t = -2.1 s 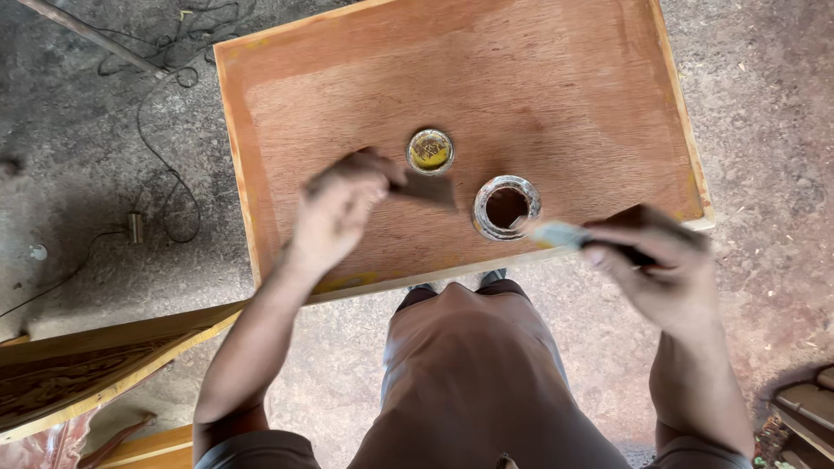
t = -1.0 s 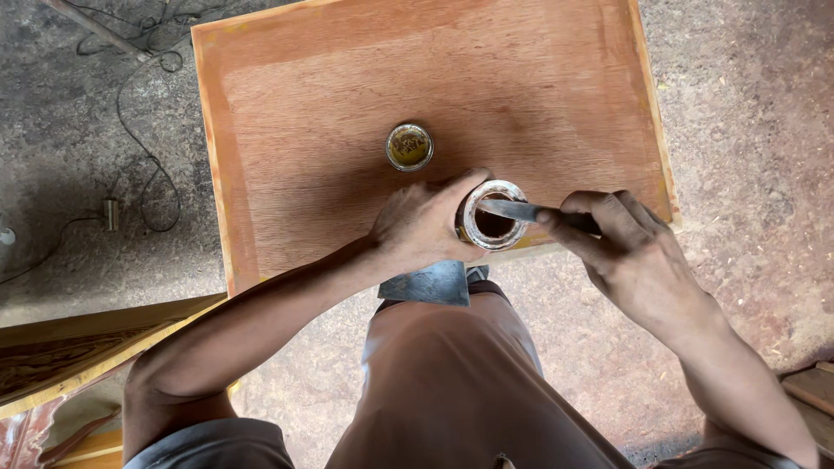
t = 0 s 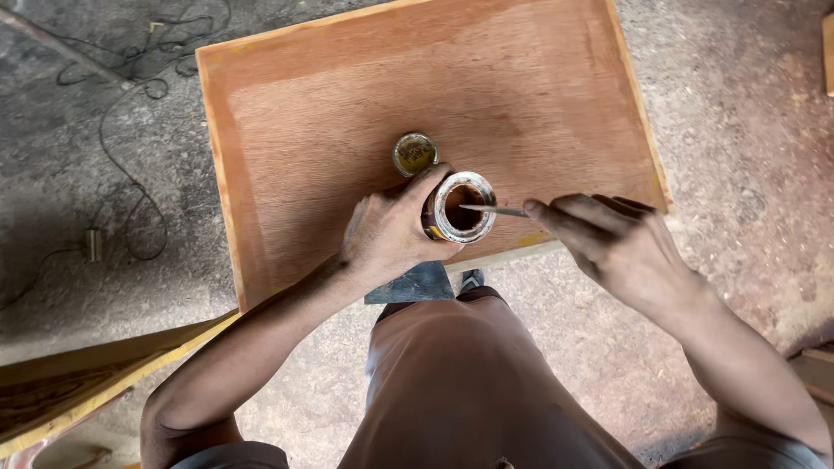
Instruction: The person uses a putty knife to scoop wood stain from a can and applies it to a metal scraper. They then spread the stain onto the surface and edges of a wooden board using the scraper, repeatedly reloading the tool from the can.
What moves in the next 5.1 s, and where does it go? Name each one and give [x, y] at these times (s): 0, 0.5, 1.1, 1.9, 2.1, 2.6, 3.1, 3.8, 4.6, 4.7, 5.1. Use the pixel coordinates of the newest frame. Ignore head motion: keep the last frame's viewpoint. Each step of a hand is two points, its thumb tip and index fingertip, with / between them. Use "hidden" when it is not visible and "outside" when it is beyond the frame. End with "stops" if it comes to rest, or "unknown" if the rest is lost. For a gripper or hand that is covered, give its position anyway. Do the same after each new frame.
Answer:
open can of wood stain with brown and yellow label: [459, 208] [381, 176] [208, 224] [235, 233] [235, 222] [197, 264] [134, 315] [131, 301] [216, 250] [239, 249] [275, 238]
round metal can lid: [414, 154] [414, 154] [414, 154] [566, 184] [605, 191] [622, 185] stops
narrow putty knife: [511, 211] [583, 193] [514, 192] [500, 147] [588, 148] [390, 187] [472, 130] [503, 70] [350, 202] [338, 184] [296, 224]
flat metal scraper: [413, 284] [360, 275] [244, 314] [265, 316] [268, 307] [251, 341] [208, 380] [209, 365] [243, 332] [253, 323] [278, 305]
left hand: [454, 243]/[440, 166] [401, 226]/[362, 147] [248, 248]/[195, 210] [275, 263]/[213, 207] [278, 248]/[219, 190] [243, 285]/[175, 248] [185, 326]/[118, 314] [183, 310]/[104, 290] [256, 270]/[171, 226] [268, 269]/[194, 218] [296, 266]/[247, 201]
right hand: [597, 219]/[554, 207] [606, 207]/[583, 195] [521, 209]/[513, 199] [493, 180]/[498, 151] [566, 176]/[573, 155] [440, 179]/[439, 170] [514, 105]/[518, 107] [519, 76]/[511, 79] [380, 206]/[360, 203] [369, 189]/[349, 180] [367, 236]/[331, 217]

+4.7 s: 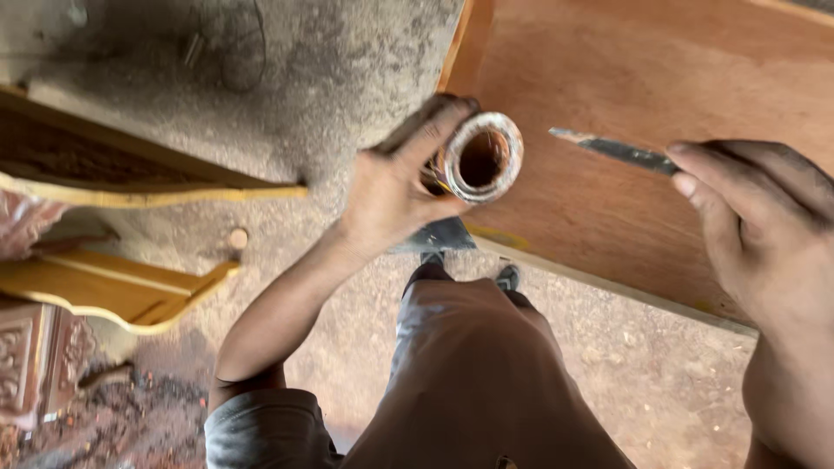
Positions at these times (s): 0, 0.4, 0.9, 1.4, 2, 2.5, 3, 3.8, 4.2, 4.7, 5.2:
open can of wood stain with brown and yellow label: [476, 159] [518, 169] [577, 183] [599, 189] [563, 158] [549, 139] [520, 82] [504, 55] [447, 45] [420, 59] [418, 67]
narrow putty knife: [639, 155] [560, 169] [619, 170] [633, 182] [608, 157] [566, 146] [616, 95] [586, 67] [585, 31] [559, 29] [554, 31]
flat metal scraper: [437, 236] [473, 233] [533, 250] [562, 263] [515, 229] [491, 210] [468, 181] [461, 158] [424, 151] [402, 159] [402, 163]
left hand: [470, 190]/[460, 104] [499, 204]/[528, 118] [559, 213]/[599, 131] [590, 219]/[621, 137] [547, 194]/[581, 100] [526, 178]/[560, 81] [526, 129]/[509, 24] [513, 105]/[491, 4] [466, 90]/outside [436, 99]/[404, 16] [436, 108]/[404, 21]
right hand: [673, 178]/[662, 158] [632, 222]/[614, 185] [694, 219]/[658, 185] [699, 213]/[688, 201] [677, 193]/[671, 179] [626, 177]/[617, 155] [640, 129]/[642, 96] [611, 95]/[604, 75] [604, 62]/[596, 46] [573, 41]/[570, 29] [580, 68]/[575, 57]

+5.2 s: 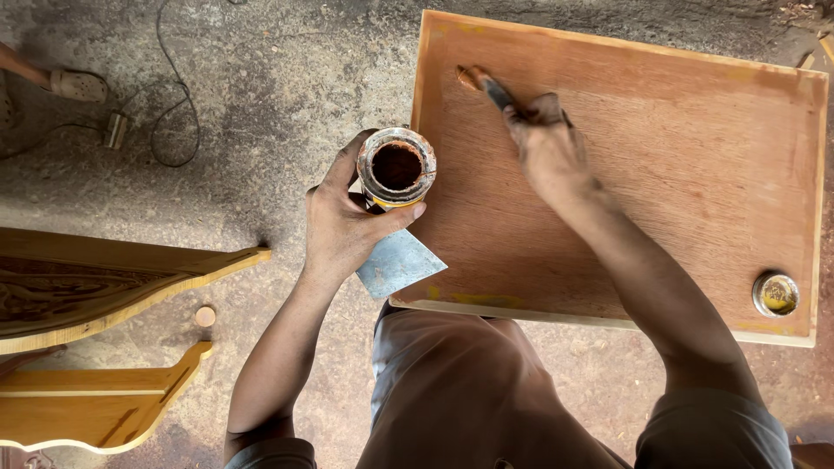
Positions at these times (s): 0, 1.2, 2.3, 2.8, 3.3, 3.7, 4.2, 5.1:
open can of wood stain with brown and yellow label: [395, 171] [789, 202] [767, 221] stops
narrow putty knife: [498, 95] outside [807, 201] stops
flat metal scraper: [399, 263] [725, 266] [641, 237] [507, 185] [470, 99] [475, 78] [453, 130] [499, 243]
left hand: [421, 207]/[374, 133] [802, 244]/[810, 192] [624, 260]/[624, 225] [284, 275]/[285, 264] [275, 363]/[269, 361] [291, 332]/[289, 329] [299, 329]/[295, 325] [293, 326]/[291, 321]
right hand: [529, 127]/[522, 116] outside [648, 235]/[652, 222] [535, 200]/[510, 172] [494, 118]/[470, 97] [498, 93]/[471, 74] [476, 145]/[445, 129] [508, 252]/[481, 236]

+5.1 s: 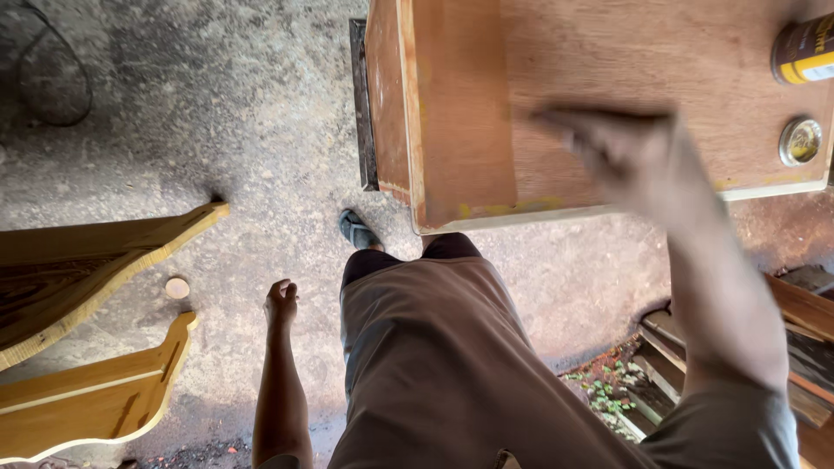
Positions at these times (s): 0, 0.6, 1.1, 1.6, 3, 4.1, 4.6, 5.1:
flat metal scraper: [567, 122] [541, 4] outside [538, 210] hidden [665, 26] [630, 26] hidden
left hand: [294, 274]/[289, 269] [322, 297]/[316, 293] [301, 280]/[296, 274] [296, 266]/[293, 260] [315, 281]/[310, 276] [308, 252]/[304, 248] [328, 275]/[323, 270] [311, 271]/[307, 266]
right hand: [576, 132]/[545, 117] outside outside [567, 226]/[518, 213] unknown

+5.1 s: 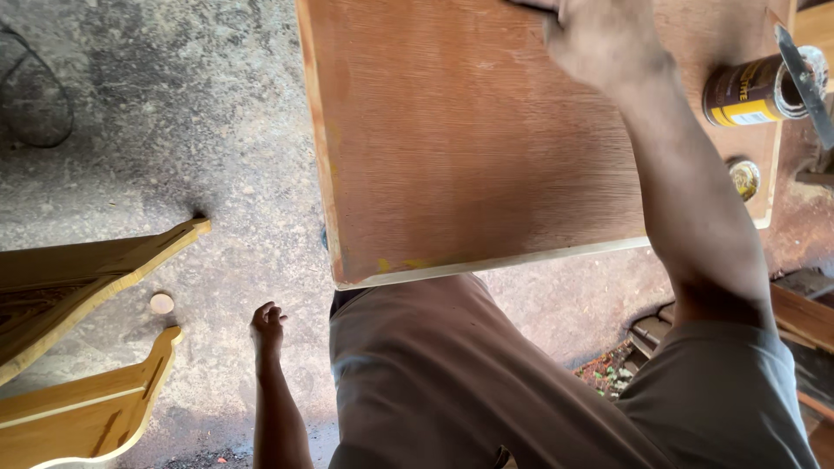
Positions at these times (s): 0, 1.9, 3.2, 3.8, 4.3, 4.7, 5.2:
flat metal scraper: hidden [483, 25] [496, 271] [526, 302] [472, 265] [456, 279] [495, 253]
left hand: [275, 299]/[273, 292] [277, 310]/[276, 304] [271, 303]/[267, 297] [245, 224]/[247, 216] [189, 193]/[191, 187] [207, 195]/[211, 190] [191, 194]/[193, 189]

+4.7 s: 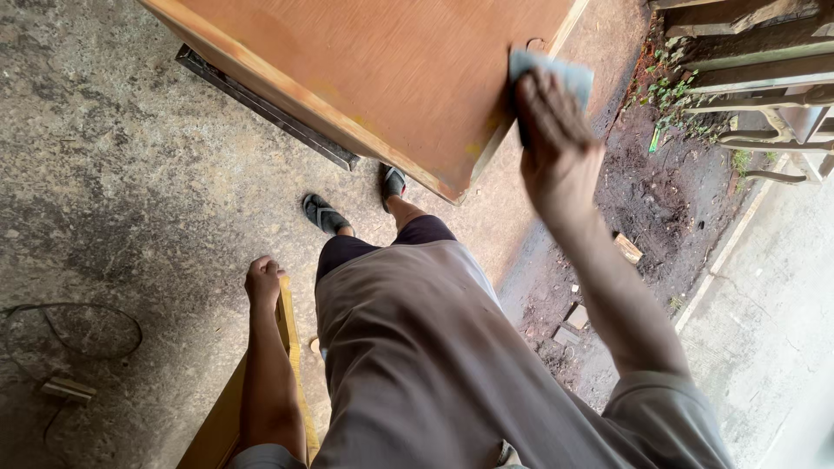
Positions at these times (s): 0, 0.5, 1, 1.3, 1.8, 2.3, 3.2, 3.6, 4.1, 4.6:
flat metal scraper: [550, 89] [566, 25] [514, 157] [495, 197] [498, 175] [514, 177] [543, 181] [558, 79] [510, 203] [502, 170]
left hand: [274, 251]/[270, 246] [265, 262]/[259, 258] [272, 254]/[271, 252] [272, 250]/[269, 247] [276, 261]/[273, 257] [273, 267]/[269, 262] [274, 261]/[271, 257] [272, 270]/[266, 264] [275, 259]/[271, 254] [269, 269]/[265, 265]
right hand: [536, 100]/[521, 77] [599, 34]/[565, 11] [490, 160]/[482, 143] [476, 212]/[467, 189] [475, 188]/[464, 170] [614, 57]/[581, 35] [544, 198]/[529, 187] [566, 103]/[576, 68] [515, 222]/[508, 200] [527, 194]/[503, 175]

